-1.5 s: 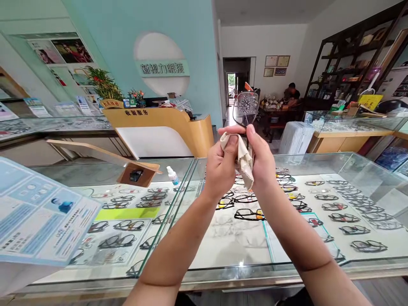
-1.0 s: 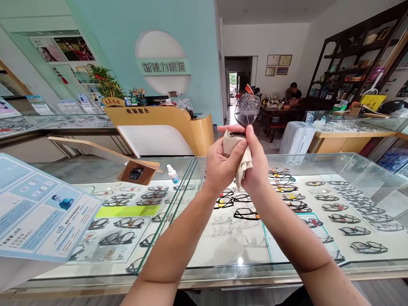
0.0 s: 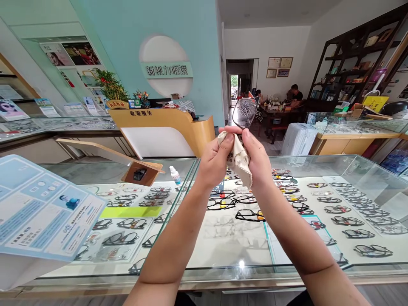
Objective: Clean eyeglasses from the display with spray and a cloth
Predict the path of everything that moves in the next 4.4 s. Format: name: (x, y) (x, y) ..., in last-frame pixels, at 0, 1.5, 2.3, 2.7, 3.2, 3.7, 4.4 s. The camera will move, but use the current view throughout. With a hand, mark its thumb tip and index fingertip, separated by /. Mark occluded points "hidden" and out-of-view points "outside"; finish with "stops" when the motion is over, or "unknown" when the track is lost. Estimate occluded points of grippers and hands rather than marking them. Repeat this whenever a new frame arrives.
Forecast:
black-framed eyeglasses with red tag: (242, 128) (238, 149) (236, 152) (233, 155) (232, 158) (236, 153) (237, 152)
beige cleaning cloth: (238, 157) (221, 147) (219, 150) (217, 152) (218, 151) (219, 151) (220, 155)
left hand: (234, 133)/(234, 153) (234, 147)/(228, 137) (227, 153)/(226, 142) (234, 151)/(226, 143) (215, 126)/(217, 148) (229, 155)/(226, 143) (221, 142)/(221, 150)
right hand: (241, 127)/(222, 131) (235, 143)/(234, 160) (233, 150)/(233, 169) (231, 150)/(228, 170) (228, 153)/(227, 173) (233, 149)/(232, 168) (237, 147)/(237, 170)

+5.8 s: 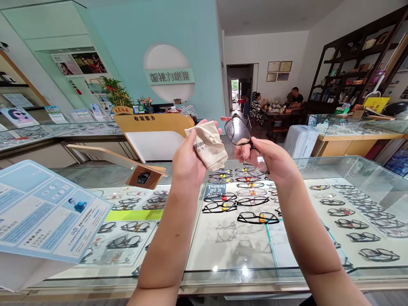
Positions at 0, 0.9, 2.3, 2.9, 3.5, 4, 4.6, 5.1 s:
black-framed eyeglasses with red tag: (249, 143) (251, 155) (226, 126) (227, 126) (228, 128) (224, 129) (224, 127) (230, 127)
beige cleaning cloth: (209, 144) (213, 155) (176, 147) (179, 146) (179, 147) (178, 147) (175, 145) (182, 143)
left hand: (196, 123)/(208, 123) (247, 170)/(232, 131) (210, 139)/(185, 116) (213, 137)/(189, 119) (210, 137)/(193, 123) (211, 143)/(190, 118) (208, 136)/(187, 119) (212, 136)/(195, 122)
right hand: (249, 136)/(244, 160) (248, 149)/(250, 176) (258, 138)/(260, 115) (254, 137)/(255, 119) (256, 137)/(254, 126) (250, 139)/(249, 129) (250, 140)/(253, 126) (254, 138)/(259, 121)

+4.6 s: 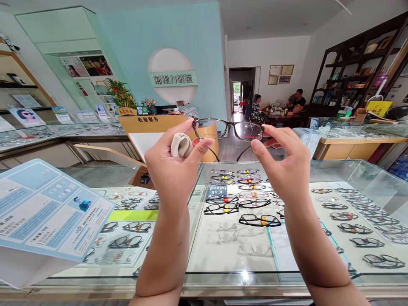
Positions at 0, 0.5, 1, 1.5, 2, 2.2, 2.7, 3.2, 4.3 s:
black-framed eyeglasses with red tag: (228, 129) (234, 129) (236, 129) (237, 129) (236, 129) (236, 130) (238, 131) (233, 128) (233, 131)
beige cleaning cloth: (181, 146) (187, 144) (192, 143) (193, 143) (193, 144) (195, 145) (201, 148) (198, 143) (204, 155)
left hand: (213, 138)/(193, 122) (217, 138)/(200, 124) (222, 138)/(205, 124) (221, 138)/(206, 127) (222, 136)/(205, 125) (225, 136)/(204, 127) (230, 140)/(206, 127) (224, 136)/(206, 121) (232, 146)/(190, 121)
right hand: (254, 142)/(256, 129) (257, 141)/(263, 124) (259, 142)/(266, 122) (260, 140)/(266, 122) (263, 139)/(265, 125) (265, 138)/(264, 126) (267, 139)/(262, 125) (255, 141)/(260, 115) (274, 130)/(266, 119)

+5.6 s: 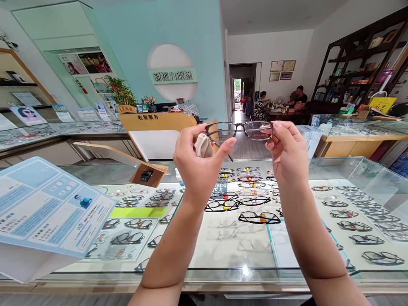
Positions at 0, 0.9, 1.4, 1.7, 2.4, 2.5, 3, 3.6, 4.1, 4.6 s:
black-framed eyeglasses with red tag: (240, 130) (236, 126) (232, 130) (239, 121) (220, 181) (220, 181) (220, 187) (220, 188) (220, 191) (222, 188)
beige cleaning cloth: (203, 146) (213, 157) (229, 167) (217, 164) (199, 177) (199, 177) (204, 179) stops
left hand: (235, 139)/(208, 129) (214, 125)/(223, 130) (237, 133)/(243, 153) (228, 138)/(228, 147) (203, 178)/(201, 180) (203, 179)/(201, 181) (209, 180)/(209, 182) stops
right hand: (273, 123)/(271, 128) (266, 132)/(254, 131) (240, 148)/(237, 149) (244, 142)/(245, 142) (225, 179)/(223, 181) (227, 181)/(224, 183) (226, 190)/(226, 190) (222, 193)/(224, 192) (221, 198)/(225, 197) (221, 197)/(224, 194)

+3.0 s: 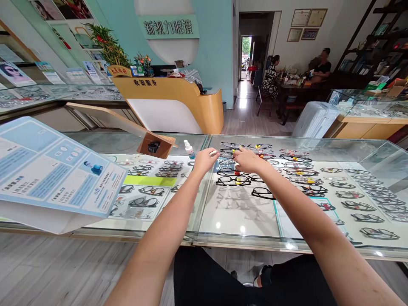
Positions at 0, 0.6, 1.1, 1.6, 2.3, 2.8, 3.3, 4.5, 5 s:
beige cleaning cloth: (213, 153) (214, 155) (214, 154) (214, 154) (211, 152) (207, 118) (248, 123) (237, 117) (239, 120)
gray-framed eyeglasses with yellow tag: hidden (228, 152) (228, 152) (229, 153) (228, 151) (247, 102) (297, 85) (264, 102) (264, 105)
left hand: (218, 154)/(218, 156) (220, 157)/(220, 156) (219, 156)/(219, 155) (219, 156)/(218, 155) (220, 152)/(218, 152) (225, 111)/(218, 113) (274, 117)/(261, 119) (271, 113)/(259, 108) (272, 114)/(262, 110)
right hand: (236, 166)/(235, 166) (233, 168)/(234, 167) (231, 173)/(235, 172) (232, 172)/(233, 169) (238, 152)/(245, 154) (261, 120)/(267, 132) (305, 86)/(300, 104) (268, 107)/(262, 108) (268, 109)/(263, 114)

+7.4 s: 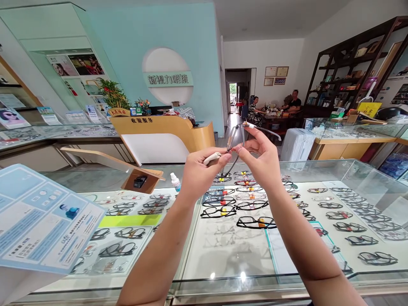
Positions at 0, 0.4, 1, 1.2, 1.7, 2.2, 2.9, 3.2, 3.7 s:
beige cleaning cloth: (212, 158) (207, 155) (205, 155) (207, 156) (199, 152) (198, 189) (194, 196) (194, 196) hidden
gray-framed eyeglasses with yellow tag: (237, 145) (237, 141) (232, 136) (232, 137) (239, 138) (235, 140) (234, 142) (240, 141) (248, 140)
small spray bottle: (176, 183) (176, 183) (176, 183) (176, 183) (176, 183) (176, 183) (162, 192) (170, 182) (214, 155)
left hand: (233, 155)/(231, 154) (227, 148)/(224, 148) (227, 148)/(223, 149) (230, 150)/(226, 149) (201, 142)/(200, 148) (198, 189)/(196, 186) (183, 178)/(172, 175) (188, 166)/(186, 164) (193, 123)/(219, 163)
right hand: (235, 147)/(240, 127) (243, 149)/(249, 121) (222, 166)/(220, 146) (217, 164)/(216, 153) (224, 155)/(221, 144) (224, 157)/(219, 151) (227, 154)/(222, 155) (235, 148)/(229, 151) (247, 145)/(236, 150)

